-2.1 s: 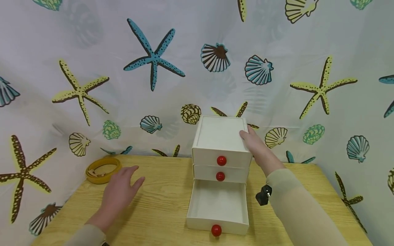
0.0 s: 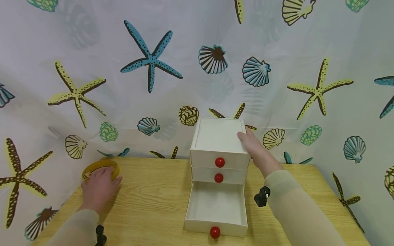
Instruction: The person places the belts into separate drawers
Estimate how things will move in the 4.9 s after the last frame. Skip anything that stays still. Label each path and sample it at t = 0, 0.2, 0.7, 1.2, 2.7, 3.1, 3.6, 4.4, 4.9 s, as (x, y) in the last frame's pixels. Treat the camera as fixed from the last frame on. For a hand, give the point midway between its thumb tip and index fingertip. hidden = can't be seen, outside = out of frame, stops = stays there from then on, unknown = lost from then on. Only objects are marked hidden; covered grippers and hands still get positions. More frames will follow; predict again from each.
coiled yellow belt: (100, 169) (100, 169) (100, 169) (103, 170) (119, 175) (121, 175) (128, 174) (141, 170) (151, 169)
left hand: (116, 168) (115, 169) (115, 171) (116, 173) (128, 176) (130, 176) (135, 174) (145, 172) (152, 172)

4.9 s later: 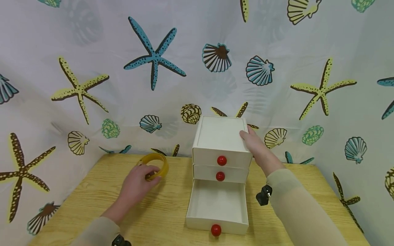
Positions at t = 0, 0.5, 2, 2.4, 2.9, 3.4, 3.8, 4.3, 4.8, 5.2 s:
coiled yellow belt: (153, 166) (163, 169) (197, 190) (207, 196) (217, 201) (221, 204) (221, 202) (224, 201) stops
left hand: (154, 170) (162, 173) (191, 198) (200, 204) (209, 208) (211, 210) (212, 205) (215, 202) stops

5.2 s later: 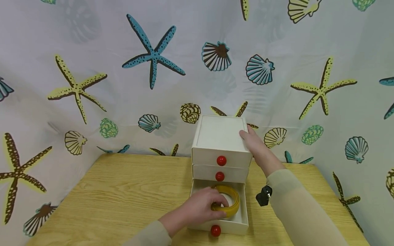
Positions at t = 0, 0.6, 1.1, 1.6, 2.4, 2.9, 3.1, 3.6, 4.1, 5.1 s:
left hand: (215, 203) (212, 205) (211, 204) (210, 202) (213, 200) (217, 202) (215, 203) (211, 208) (210, 218) (204, 224)

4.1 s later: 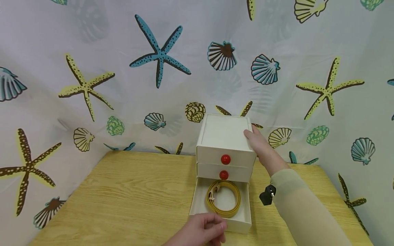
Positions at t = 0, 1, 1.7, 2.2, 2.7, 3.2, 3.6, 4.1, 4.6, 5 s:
white drawer with red knob: (221, 206) (221, 206) (221, 206) (221, 207) (221, 206) (221, 206) (222, 205) (222, 203) (222, 200) (223, 198)
left hand: (214, 215) (208, 222) (206, 225) (207, 223) (209, 223) (209, 223) (210, 221) (211, 214) (212, 210) (213, 206)

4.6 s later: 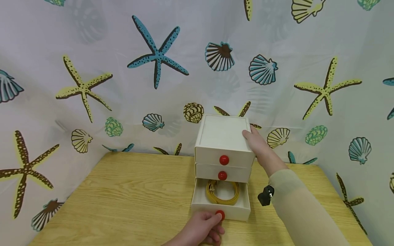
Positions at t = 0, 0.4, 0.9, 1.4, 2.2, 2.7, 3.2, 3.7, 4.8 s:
white drawer with red knob: (221, 200) (221, 198) (221, 195) (222, 192) (221, 189) (221, 187) stops
left hand: (210, 211) (211, 207) (212, 200) (212, 195) (211, 188) (211, 185) stops

